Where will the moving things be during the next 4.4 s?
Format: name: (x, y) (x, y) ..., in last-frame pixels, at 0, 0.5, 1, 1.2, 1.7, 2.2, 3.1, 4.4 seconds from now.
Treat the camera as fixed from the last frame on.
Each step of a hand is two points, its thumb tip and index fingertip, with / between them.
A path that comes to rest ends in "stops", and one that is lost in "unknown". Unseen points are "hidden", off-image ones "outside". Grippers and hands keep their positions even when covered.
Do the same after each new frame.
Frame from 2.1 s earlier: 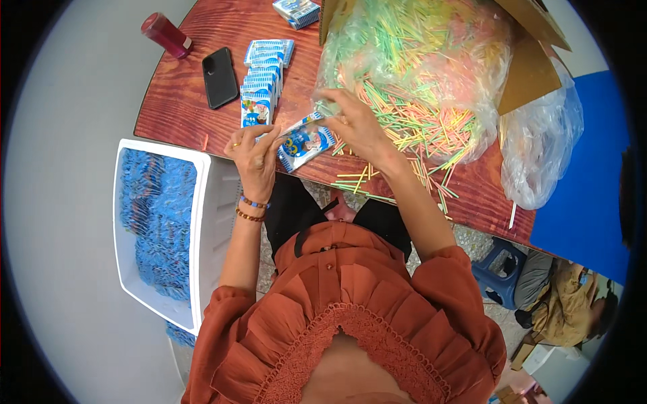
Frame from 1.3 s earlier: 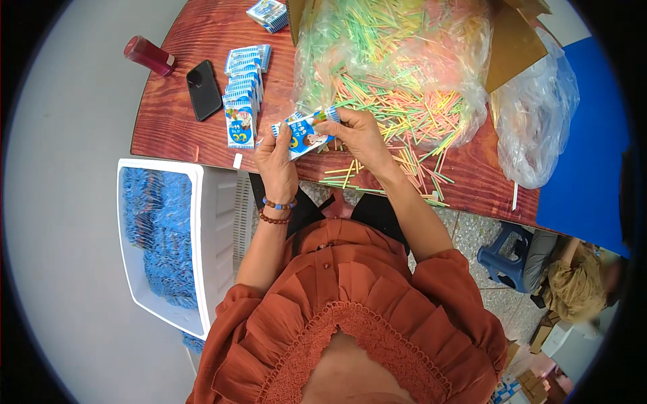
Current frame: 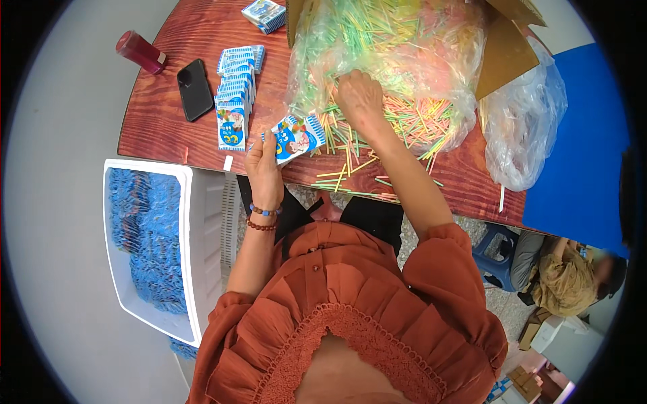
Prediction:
blue and white candy packet: (294, 137) (289, 142) (320, 127) (329, 119) (337, 117) (333, 121) (313, 112) (222, 131)
bunch of pink candy sticks: hidden (342, 89) (382, 87) (391, 86) (395, 84) (376, 90) hidden hidden
left hand: (266, 133)/(282, 132) (263, 139)/(275, 134) (295, 123)/(309, 120) (306, 116)/(320, 114) (311, 113)/(327, 112) (308, 115)/(323, 110) (283, 113)/(301, 107) (206, 137)/(222, 120)
right hand: (337, 86)/(347, 84) (346, 91)/(357, 95) (375, 87)/(370, 92) (390, 77)/(378, 82) (400, 76)/(378, 76) (367, 90)/(357, 72) (361, 98)/(365, 96) (241, 125)/(234, 107)

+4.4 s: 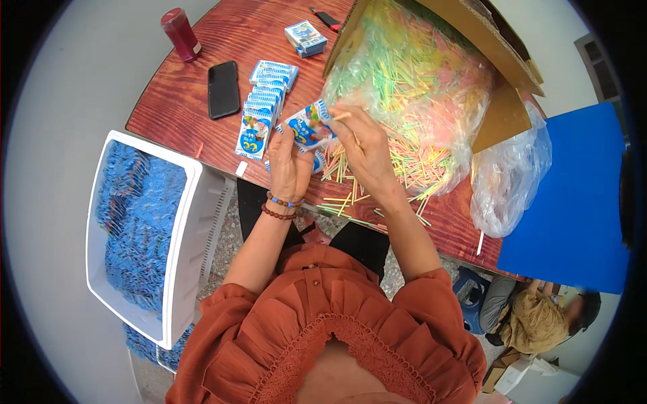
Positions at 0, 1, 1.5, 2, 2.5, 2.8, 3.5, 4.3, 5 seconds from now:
blue and white candy packet: (307, 126) (240, 134) (235, 132) (242, 142) (242, 141) (251, 138) (281, 146) (282, 151) (276, 151)
few green candy sticks: hidden hidden hidden hidden hidden hidden hidden (342, 116) (295, 120)
left hand: (284, 127)/(300, 118) (218, 144)/(217, 135) (212, 142)/(212, 134) (213, 144)/(216, 143) (228, 143)/(223, 140) (231, 137)/(232, 134) (261, 133)/(266, 130) (258, 136)/(267, 134) (250, 139)/(259, 137)
right hand: (336, 126)/(334, 110) (232, 124)/(233, 124) (217, 132)/(218, 126) (231, 132)/(229, 128) (236, 132)/(235, 128) (251, 128)/(248, 126) (356, 129)/(362, 128) (343, 119)/(338, 112) (310, 123)/(308, 119)

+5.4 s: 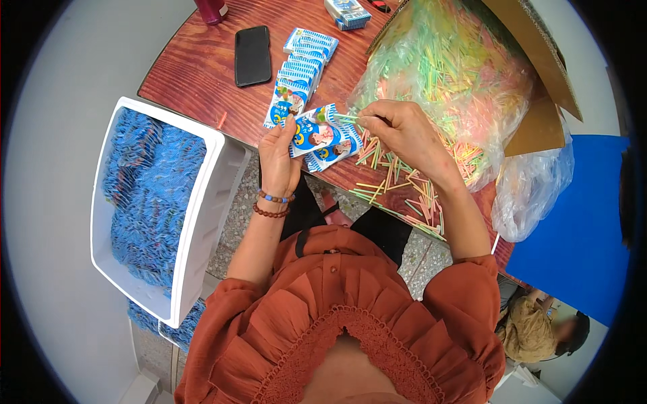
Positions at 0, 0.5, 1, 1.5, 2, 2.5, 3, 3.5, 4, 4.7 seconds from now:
blue and white candy packet: (311, 130) (291, 126) (264, 114) (285, 112) (285, 112) hidden hidden hidden hidden hidden
batch of blue and white candy packets: (294, 87) (294, 87) (294, 87) (294, 87) (298, 87) (285, 84) (274, 120) (245, 136) (223, 137) (110, 192)
left hand: (288, 120)/(299, 118) (261, 126)/(274, 115) (228, 132)/(226, 122) (317, 144)/(306, 130) (314, 124)/(283, 103) (300, 114)/(250, 86) (292, 137)/(226, 117) (253, 157)/(190, 136) (210, 164)/(154, 154) (113, 202)/(92, 202)
right hand: (366, 121)/(367, 124) (295, 95)/(294, 87) (265, 104)/(275, 105) (341, 122)/(343, 118) (358, 72)/(360, 68) (285, 48)/(290, 44) (264, 98)/(265, 97) (211, 145)/(223, 128) (178, 170)/(180, 151) (99, 203)/(100, 191)

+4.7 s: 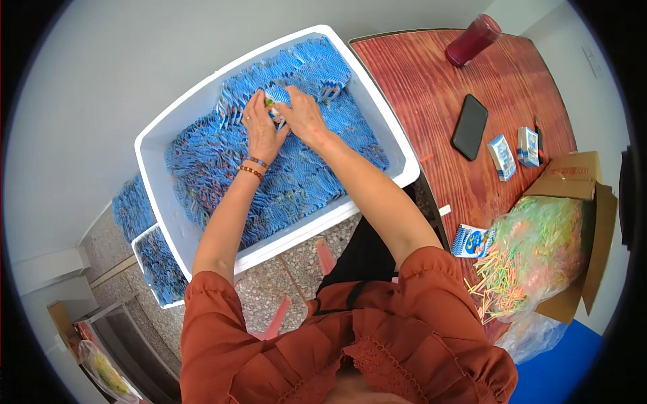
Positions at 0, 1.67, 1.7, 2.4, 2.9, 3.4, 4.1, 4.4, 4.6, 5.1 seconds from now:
batch of blue and white candy packets: (277, 103) (292, 89) (295, 89) (324, 102) hidden hidden hidden hidden hidden hidden
blue and white candy packet: (474, 241) (474, 241) (474, 241) (474, 241) (471, 235) (482, 246) (476, 269) (468, 271) (469, 276) (476, 278)
left hand: (288, 122)/(262, 92) (301, 105)/(282, 98) (303, 105)/(283, 98) (325, 121)/(304, 112) (489, 237)/(490, 229) (516, 267)/(515, 264) (512, 301)/(513, 297) (507, 298)/(508, 295) (509, 297)/(508, 295) (513, 296)/(512, 297)
right hand: (277, 106)/(286, 94) (318, 81)/(323, 86) (318, 79)/(323, 84) (374, 128)/(374, 127) (515, 245)/(517, 240) (525, 290)/(525, 286) (511, 306)/(509, 304) (503, 305)/(502, 304) (506, 308)/(506, 304) (508, 317)/(515, 311)

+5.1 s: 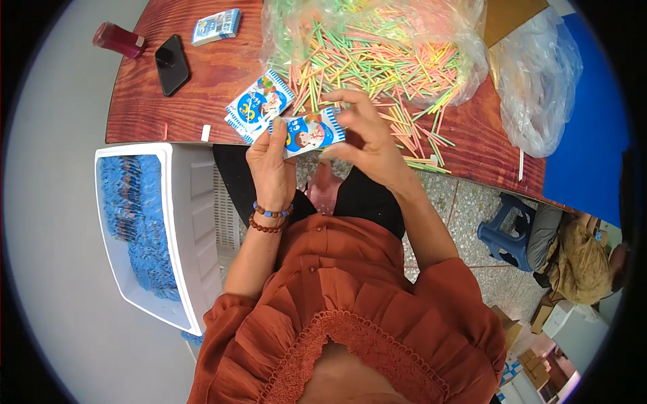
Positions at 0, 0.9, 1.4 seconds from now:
left hand: (274, 123)/(288, 120) (280, 116)/(291, 111) (278, 110)/(288, 103)
right hand: (326, 151)/(326, 126) (399, 68)/(396, 55) (393, 53)/(396, 47)

